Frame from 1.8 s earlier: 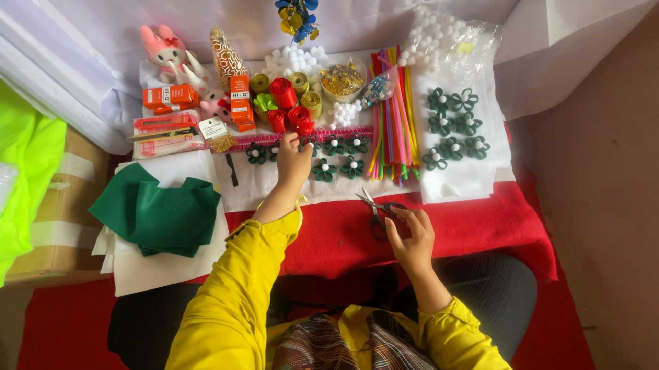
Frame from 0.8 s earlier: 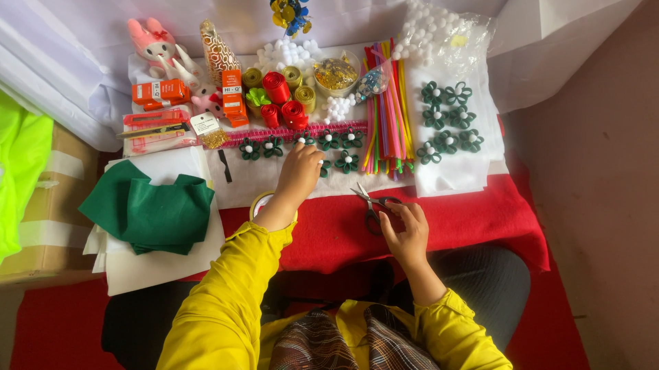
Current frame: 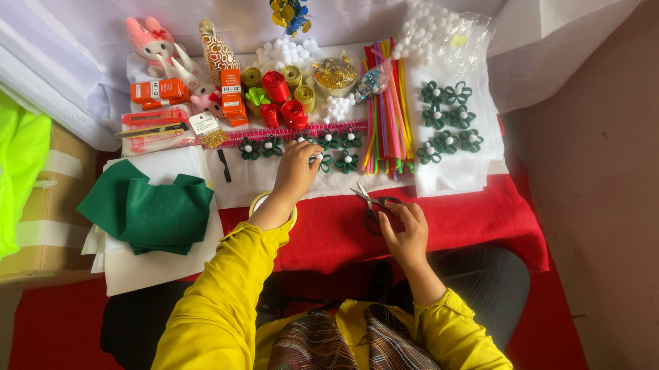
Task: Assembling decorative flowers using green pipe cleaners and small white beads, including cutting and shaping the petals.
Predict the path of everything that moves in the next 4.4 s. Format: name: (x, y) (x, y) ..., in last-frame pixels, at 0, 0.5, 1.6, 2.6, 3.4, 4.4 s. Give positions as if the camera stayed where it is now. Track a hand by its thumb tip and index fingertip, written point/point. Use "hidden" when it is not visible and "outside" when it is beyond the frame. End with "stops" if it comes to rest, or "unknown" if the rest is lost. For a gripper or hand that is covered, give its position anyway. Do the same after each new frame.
green looped flower: (272, 147) (272, 147) (272, 147) hidden (324, 199) (330, 222)
small white bead: (269, 145) (269, 145) (269, 145) hidden hidden (320, 216)
left hand: (318, 162)/(322, 151) (307, 163)/(319, 156) (263, 150)/(270, 142) (275, 147)/(281, 149) (320, 203)/(328, 203) (320, 215)/(322, 208)

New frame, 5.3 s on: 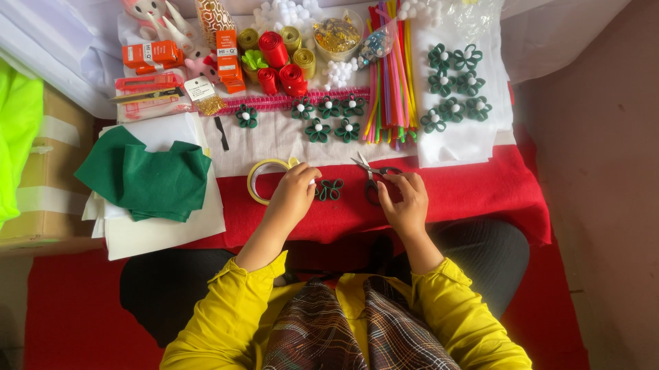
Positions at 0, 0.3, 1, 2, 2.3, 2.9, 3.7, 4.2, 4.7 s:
small white bead: (313, 182) (324, 171) stops
yellow tape roll: (270, 182) (270, 182) (270, 182) (270, 182) (270, 182) (270, 182) (278, 179) (283, 263) (294, 341)
black-handled scissors: (373, 175) (373, 175) (373, 175) (373, 175) (373, 175) (373, 175) (385, 179) (407, 211) (391, 284)
left hand: (313, 186)/(322, 177) (326, 176)/(326, 171) (314, 202)/(323, 188) (326, 202)/(324, 197) (327, 203)/(326, 186) (322, 197)/(332, 179) (297, 194)/(272, 149) (297, 299)/(299, 205) outside/(331, 267)
right hand: (379, 183)/(386, 177) (379, 183)/(385, 177) (333, 208)/(339, 188) (335, 201)/(339, 188) (346, 193)/(336, 177) (342, 192)/(340, 183) (388, 201)/(404, 184) (400, 223)/(400, 211) (404, 330)/(396, 287)

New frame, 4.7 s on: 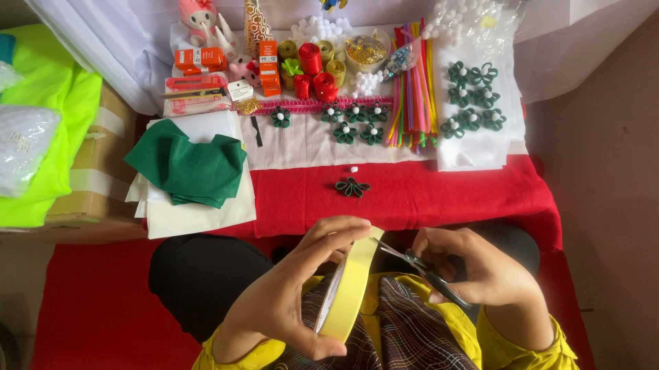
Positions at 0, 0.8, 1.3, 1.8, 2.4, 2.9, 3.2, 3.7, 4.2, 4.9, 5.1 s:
right hand: (429, 307)/(421, 270) (430, 304)/(431, 279) stops

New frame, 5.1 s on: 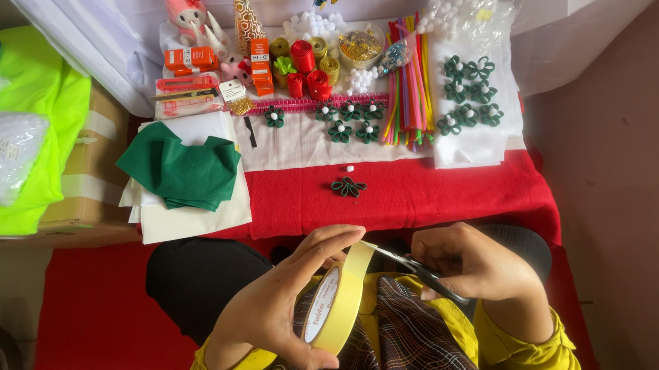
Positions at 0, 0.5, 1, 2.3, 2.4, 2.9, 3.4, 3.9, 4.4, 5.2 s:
yellow tape roll: (334, 305) (337, 294) (360, 253) (350, 286) (345, 293) (342, 308) (345, 315) stops
black-handled scissors: (414, 267) (426, 247) (417, 239) (412, 269) (415, 269) (427, 275) (423, 277) stops
left hand: (335, 368)/(363, 240) (339, 357)/(355, 250) (377, 299)/(355, 231) (355, 342)/(356, 240) (349, 353)/(354, 247) outside/(357, 256) (344, 369)/(364, 265) outside/(363, 266) (337, 369)/(364, 270) outside/(362, 266)
right hand: (423, 302)/(428, 279) (428, 277)/(421, 251) (378, 274)/(389, 241) (393, 300)/(399, 264) (408, 308)/(412, 265) (437, 327)/(448, 288) (428, 329)/(447, 290) stops

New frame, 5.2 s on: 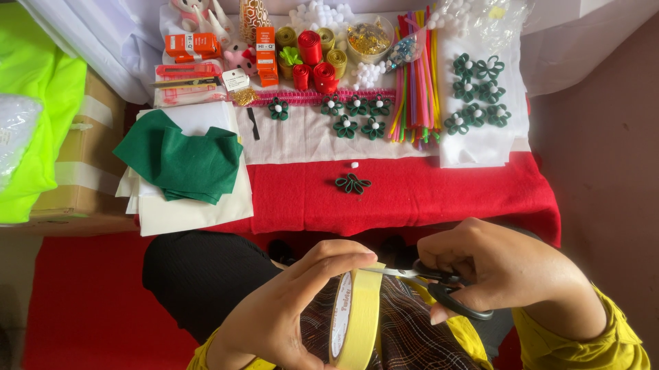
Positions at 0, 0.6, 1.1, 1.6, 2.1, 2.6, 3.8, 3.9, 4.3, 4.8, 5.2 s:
yellow tape roll: (354, 318) (353, 317) (352, 318) (337, 251) (302, 179) (296, 179) stops
black-handled scissors: (426, 277) (424, 276) (424, 274) (408, 214) (402, 182) (421, 182) (374, 244) stops
small yellow tape piece: hidden hidden hidden (346, 185) (360, 186) (370, 187) (343, 193) (340, 194) (349, 200) stops
left hand: (340, 368)/(370, 264) outside/(369, 263) outside/(369, 263) (348, 300)/(343, 204) (307, 201)/(322, 139) (352, 211)/(346, 168) (336, 209)/(339, 200) (334, 208)/(337, 199) (339, 210)/(345, 204) stops
right hand: (433, 329)/(454, 293) (431, 324)/(453, 292) (427, 311)/(451, 288) (414, 238)/(416, 226) (394, 206)/(411, 187) (381, 194)/(390, 183) (358, 261)/(358, 247) (358, 263)/(360, 258) (355, 266)/(360, 263) (354, 263)/(363, 261) (353, 260)/(364, 261)

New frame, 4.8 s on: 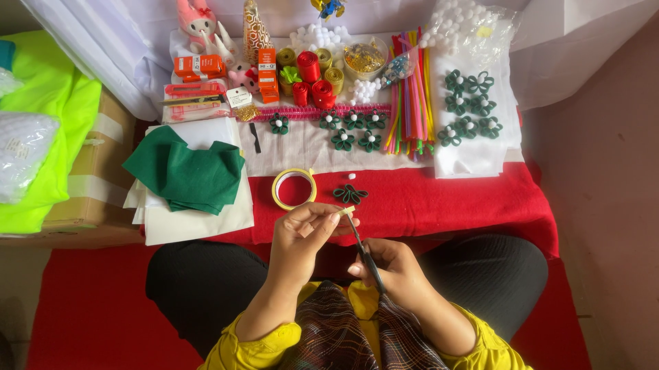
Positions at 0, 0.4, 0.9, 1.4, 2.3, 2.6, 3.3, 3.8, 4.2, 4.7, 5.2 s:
black-handled scissors: (366, 255) (364, 253) (363, 245) (390, 181) stops
small yellow tape piece: (347, 211) (346, 209) (336, 210) (326, 190) (361, 210) (364, 216) (364, 230) (363, 233) (362, 235) (367, 239) (367, 247)
left hand: (335, 221)/(341, 214) (334, 221)/(339, 213) (331, 216)/(334, 214) (327, 206)/(326, 195) (347, 226)/(361, 215) (354, 230)/(362, 217) (355, 238)/(356, 229) (361, 240)/(362, 230) (360, 241)/(359, 231) (362, 244)/(363, 233) (362, 256)/(364, 252)
right hand: (352, 272)/(360, 270) (351, 269)/(361, 270) (348, 261)/(358, 262) (387, 202)/(406, 182) (368, 227)/(367, 205) (367, 233)/(364, 214) (370, 247)/(366, 234) (369, 242)/(367, 232) (369, 243)/(369, 238) (376, 245)/(375, 241) (378, 252)/(377, 246)

